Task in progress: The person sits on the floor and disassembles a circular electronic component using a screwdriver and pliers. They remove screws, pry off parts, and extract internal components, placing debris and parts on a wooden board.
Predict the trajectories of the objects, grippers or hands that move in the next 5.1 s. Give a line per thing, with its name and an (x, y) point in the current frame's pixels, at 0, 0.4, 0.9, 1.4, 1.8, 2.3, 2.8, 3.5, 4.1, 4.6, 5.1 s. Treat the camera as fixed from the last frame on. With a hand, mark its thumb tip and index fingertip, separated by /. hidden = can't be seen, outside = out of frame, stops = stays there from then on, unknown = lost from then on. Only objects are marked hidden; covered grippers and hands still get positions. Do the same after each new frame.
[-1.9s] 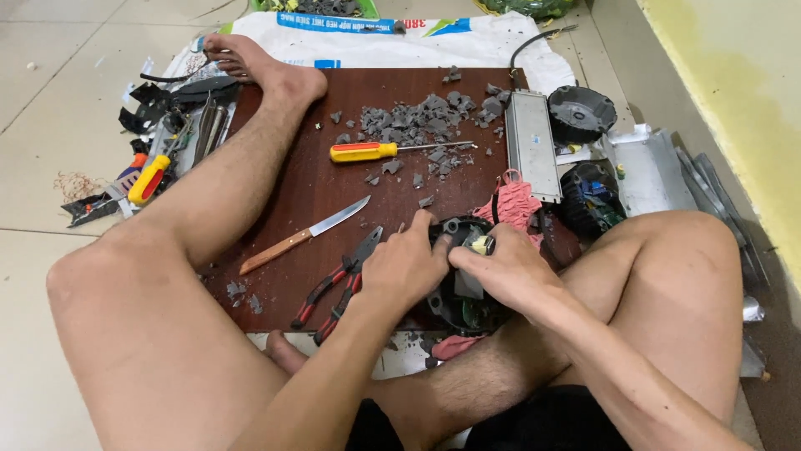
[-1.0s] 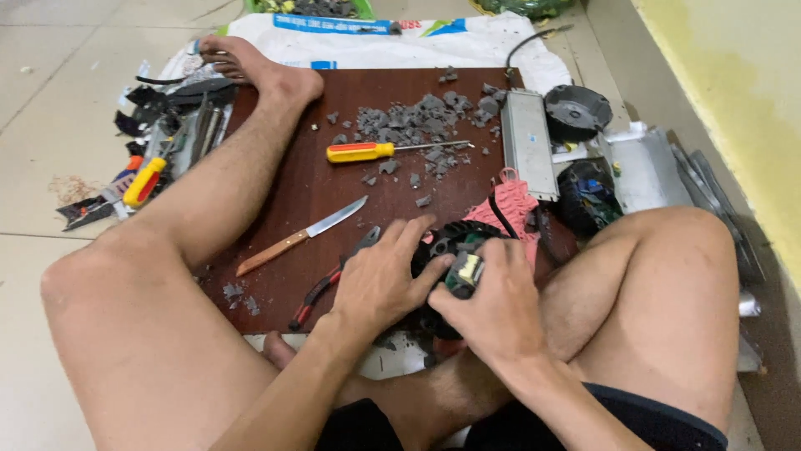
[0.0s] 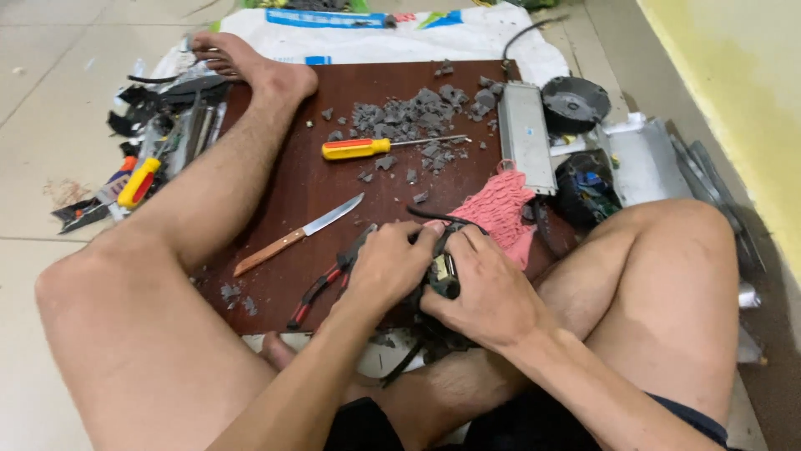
round black housing with green circuit board: (443, 278) (446, 282) (449, 280) (456, 276) (448, 273) (438, 275) (437, 279) (452, 255) (447, 254) (446, 261) (443, 270)
left hand: (432, 230)/(430, 239) (430, 234)/(427, 243) (436, 226)/(435, 238) (415, 211)/(420, 234) (402, 218)/(398, 234) (386, 236)/(383, 251) (376, 248)/(391, 266) (449, 227)/(453, 216) (445, 244)/(450, 242) (450, 229)/(444, 223) (440, 219)/(441, 217)
right hand: (419, 295)/(444, 258) (434, 306)/(449, 260) (425, 295)/(454, 261) (480, 249)/(482, 243) (496, 243)/(497, 241) (462, 255)/(464, 245) (479, 236)/(480, 225) (479, 223)/(479, 226) (485, 221)/(480, 225) (484, 227)/(478, 225) (481, 231)/(473, 224)

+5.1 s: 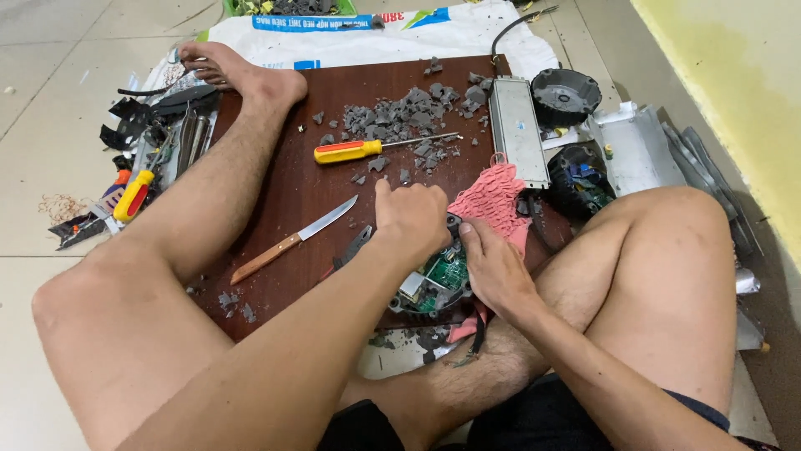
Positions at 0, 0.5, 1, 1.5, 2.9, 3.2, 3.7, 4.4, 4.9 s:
left hand: (426, 219)/(428, 216) (426, 226)/(429, 233) (425, 228)/(416, 222) (432, 232)/(425, 233) (442, 242)/(430, 236) (438, 236)/(435, 236) (436, 243)/(423, 234) (427, 250)/(407, 239) (420, 255)/(410, 268)

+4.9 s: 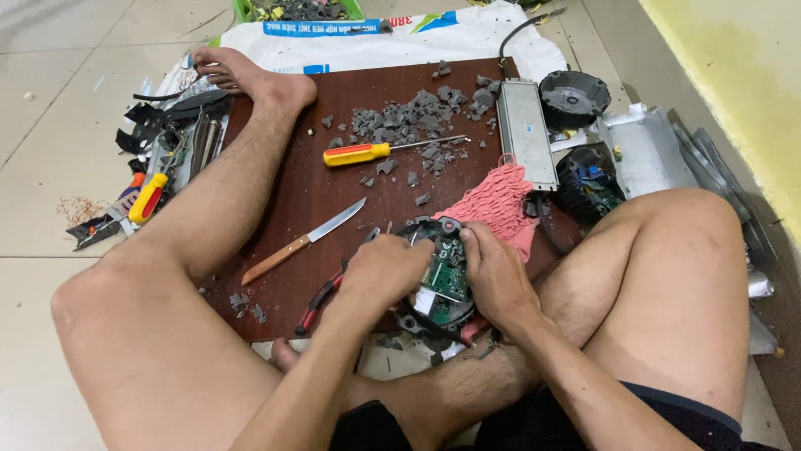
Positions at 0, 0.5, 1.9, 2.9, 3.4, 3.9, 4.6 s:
round black housing with green circuit board: (436, 276) (429, 267) (443, 233) (473, 247) (476, 248) (470, 243) (467, 239)
dark blue-handled screwdriver: (360, 315) (360, 315) (360, 315) (344, 271) (357, 249) (371, 225) hidden
left hand: (426, 254)/(416, 268) (383, 268)/(384, 289) (341, 256)/(318, 246) (348, 291)/(342, 282) (397, 257)/(403, 260) (370, 223)/(374, 227) (357, 244)/(357, 250)
right hand: (467, 235)/(457, 232) (469, 228)/(464, 236) (463, 186)/(458, 185) (482, 184)/(487, 208) (482, 187)/(488, 206) (482, 185)/(486, 214) (504, 185)/(500, 203)

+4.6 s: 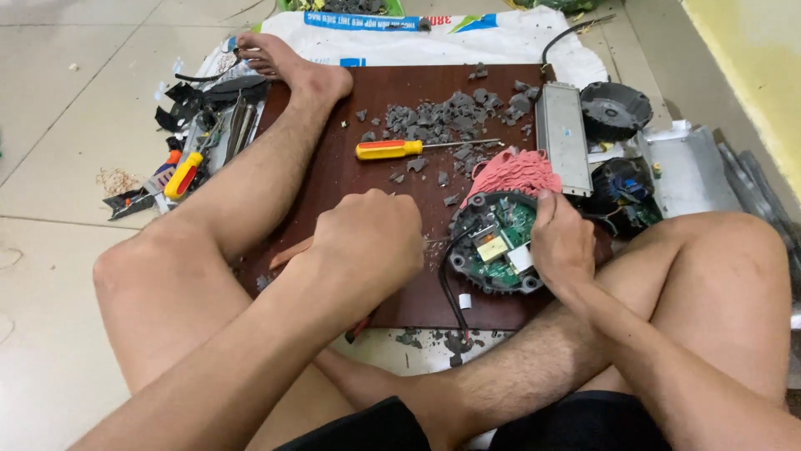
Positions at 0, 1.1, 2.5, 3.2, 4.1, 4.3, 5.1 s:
round black housing with green circuit board: (501, 244) (510, 246) (492, 242) (492, 236) (469, 239) stops
dark blue-handled screwdriver: hidden (444, 283) (425, 302) (430, 318) (417, 306) (409, 310) (429, 284)
left hand: (397, 239)/(395, 245) (412, 287)/(413, 289) (413, 309)/(419, 307) (419, 317)/(436, 316) (406, 318)/(418, 310) (396, 322)/(410, 313) (418, 307)/(430, 301)
right hand: (546, 192)/(537, 210) (555, 269)/(544, 250) (521, 247)/(527, 244) (513, 269)/(520, 225) (498, 276)/(468, 186) (491, 284)/(477, 191) (452, 235)/(502, 232)

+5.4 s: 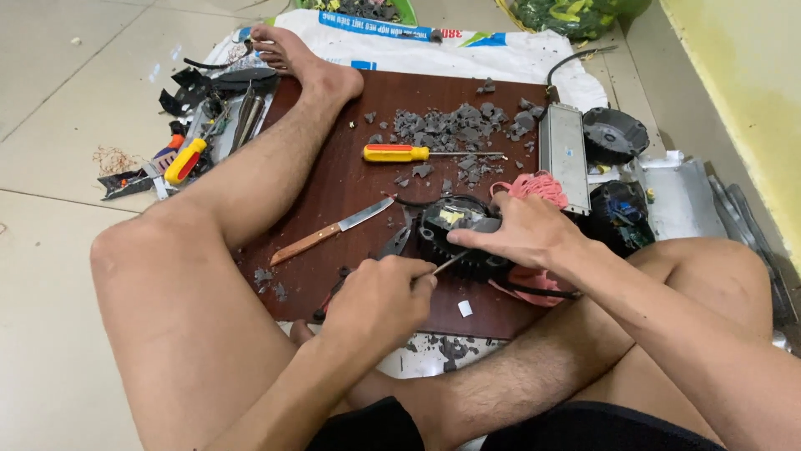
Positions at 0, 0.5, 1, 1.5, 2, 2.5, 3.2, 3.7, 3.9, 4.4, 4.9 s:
round black housing with green circuit board: (466, 238) (456, 248) (435, 250) (439, 265) (445, 263) (446, 269) (466, 230) (468, 241) (453, 239) (466, 250) (457, 244)
dark blue-handled screwdriver: (429, 276) (425, 310) (434, 288) (433, 317) (437, 314) (441, 309) (459, 278) (449, 280) hidden hidden hidden
left hand: (420, 286)/(431, 286) (418, 309)/(426, 304) (432, 297)/(436, 303) (431, 323)/(422, 350) (439, 318)/(437, 328) (442, 324)/(421, 336) (446, 307)/(435, 300) (450, 286)/(443, 299) (449, 276)/(438, 279) (441, 275)/(438, 297) (432, 269)/(420, 280)
right hand: (451, 238)/(493, 218) (504, 224)/(514, 219) (445, 282)/(478, 244) (494, 254)/(490, 245) (457, 201)/(458, 197) (488, 227)/(477, 245) (526, 203)/(515, 199) (493, 178)/(505, 210) (498, 195)/(505, 230) (499, 214)/(525, 240) (464, 251)/(483, 213)

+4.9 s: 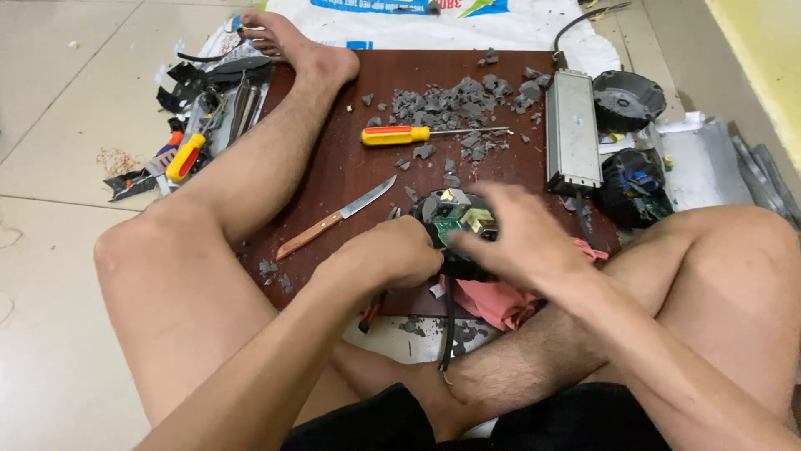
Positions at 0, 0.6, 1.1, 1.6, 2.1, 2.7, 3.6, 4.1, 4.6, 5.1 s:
round black housing with green circuit board: (458, 232) (461, 242) (481, 249) (496, 235) (508, 226) (505, 240) (507, 259) (510, 264) stops
dark blue-handled screwdriver: hidden hidden hidden (443, 250) (427, 255) (422, 181) (465, 203) (475, 199) (471, 203) (464, 204)
left hand: (431, 258)/(421, 270) (425, 273)/(414, 272) (423, 274)/(431, 284) (432, 256)/(438, 268) (419, 256)/(405, 281) (450, 222)/(435, 220) (500, 226)/(485, 215) (492, 222)/(480, 213) stops
right hand: (464, 238)/(484, 198) (420, 233)/(435, 193) (443, 230)/(452, 215) (474, 218)/(486, 208) (483, 198)/(498, 191) (479, 215)/(496, 206) (479, 248)/(499, 235) (486, 251)/(512, 246) (488, 247)/(511, 247) (472, 256)/(491, 239)

